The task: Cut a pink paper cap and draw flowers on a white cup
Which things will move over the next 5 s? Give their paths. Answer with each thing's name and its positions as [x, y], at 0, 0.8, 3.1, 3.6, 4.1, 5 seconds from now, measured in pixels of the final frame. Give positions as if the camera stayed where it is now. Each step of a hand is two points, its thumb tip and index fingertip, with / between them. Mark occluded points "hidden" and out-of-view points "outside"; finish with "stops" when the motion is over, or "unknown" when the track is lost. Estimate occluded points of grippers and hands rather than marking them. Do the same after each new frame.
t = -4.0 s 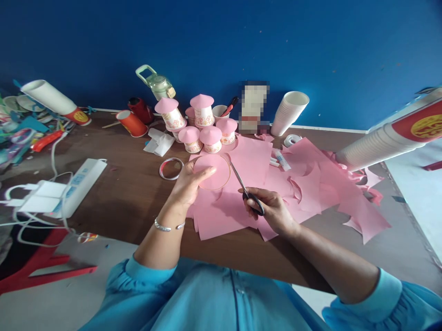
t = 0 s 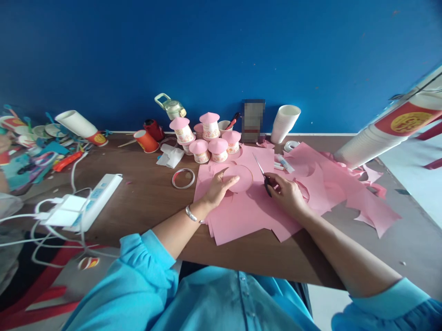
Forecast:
black-handled scissors: [265, 179] [260, 174] [254, 186] stops
left hand: [241, 176]/[237, 176] [248, 183]/[247, 176] [235, 170]/[233, 174] unknown
right hand: [269, 186]/[262, 177] [250, 180]/[256, 173] [247, 191]/[249, 183] [246, 192]/[243, 184] [246, 192]/[243, 185] [246, 190]/[242, 188]

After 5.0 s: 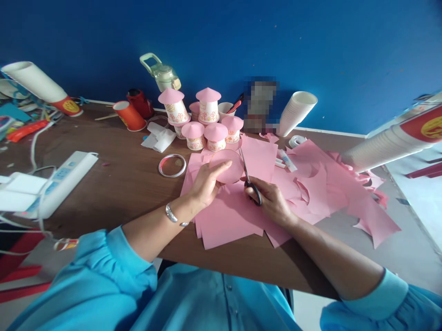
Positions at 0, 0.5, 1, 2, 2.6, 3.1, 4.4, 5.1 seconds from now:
black-handled scissors: [249, 182] [248, 183] [260, 176] [252, 181] [252, 185] [251, 184] [262, 178] [250, 186]
pink paper circle: [226, 166] [226, 166] [226, 168] [227, 172] [226, 171] [225, 172] [235, 180] [225, 171]
right hand: [243, 186]/[238, 182] [245, 184]/[238, 185] [244, 186]/[248, 172] [244, 190]/[244, 179] [249, 192]/[239, 185] [247, 192]/[239, 183] [248, 185]/[253, 174] [243, 195]/[240, 186]

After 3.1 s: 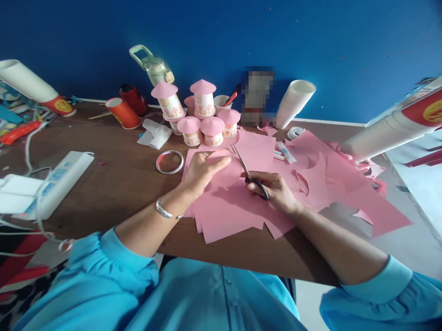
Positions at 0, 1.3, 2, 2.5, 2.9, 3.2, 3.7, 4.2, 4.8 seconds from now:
black-handled scissors: [249, 177] [260, 171] [248, 180] [248, 179] [247, 179] [254, 173] [257, 172] [266, 165] [256, 173]
pink paper circle: [222, 165] [233, 174] [223, 164] [223, 166] [223, 166] [223, 165] [234, 173] [242, 169] [229, 165]
left hand: [234, 157]/[234, 159] [248, 173]/[239, 177] [232, 155]/[228, 157] [232, 156]/[231, 154] [232, 156]/[229, 156] [232, 156]/[230, 156] [246, 173]/[240, 176] [242, 169]/[235, 170] [233, 159]/[229, 163]
right hand: [245, 185]/[237, 177] [246, 178]/[251, 167] [241, 188]/[239, 180] [240, 188]/[238, 181] [240, 188]/[237, 182] [248, 178]/[244, 173] [242, 180]/[249, 171] [252, 172]/[257, 164] [248, 178]/[246, 174]

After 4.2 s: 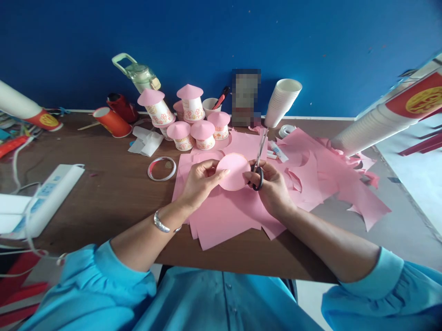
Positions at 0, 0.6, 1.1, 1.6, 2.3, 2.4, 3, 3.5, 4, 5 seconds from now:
black-handled scissors: [258, 166] [247, 176] [244, 179] [244, 180] [244, 180] [244, 180] [244, 180] [247, 177] [244, 181] [255, 170]
pink paper circle: [233, 172] [220, 169] [214, 169] [215, 169] [214, 170] [214, 170] [213, 169] [211, 165] [214, 166] [225, 172]
left hand: [232, 172]/[227, 174] [224, 163]/[220, 167] [221, 162]/[219, 158] [222, 164]/[222, 158] [221, 164]/[220, 158] [221, 164]/[219, 159] [220, 166]/[216, 162] [217, 158]/[215, 156] [220, 158]/[219, 157] [229, 167]/[225, 167]
right hand: [244, 174]/[249, 166] [239, 182]/[238, 177] [238, 189]/[233, 180] [238, 189]/[233, 181] [239, 189]/[234, 183] [239, 189]/[234, 183] [239, 188]/[233, 184] [243, 184]/[239, 186] [239, 188]/[232, 182] [242, 178]/[246, 166]

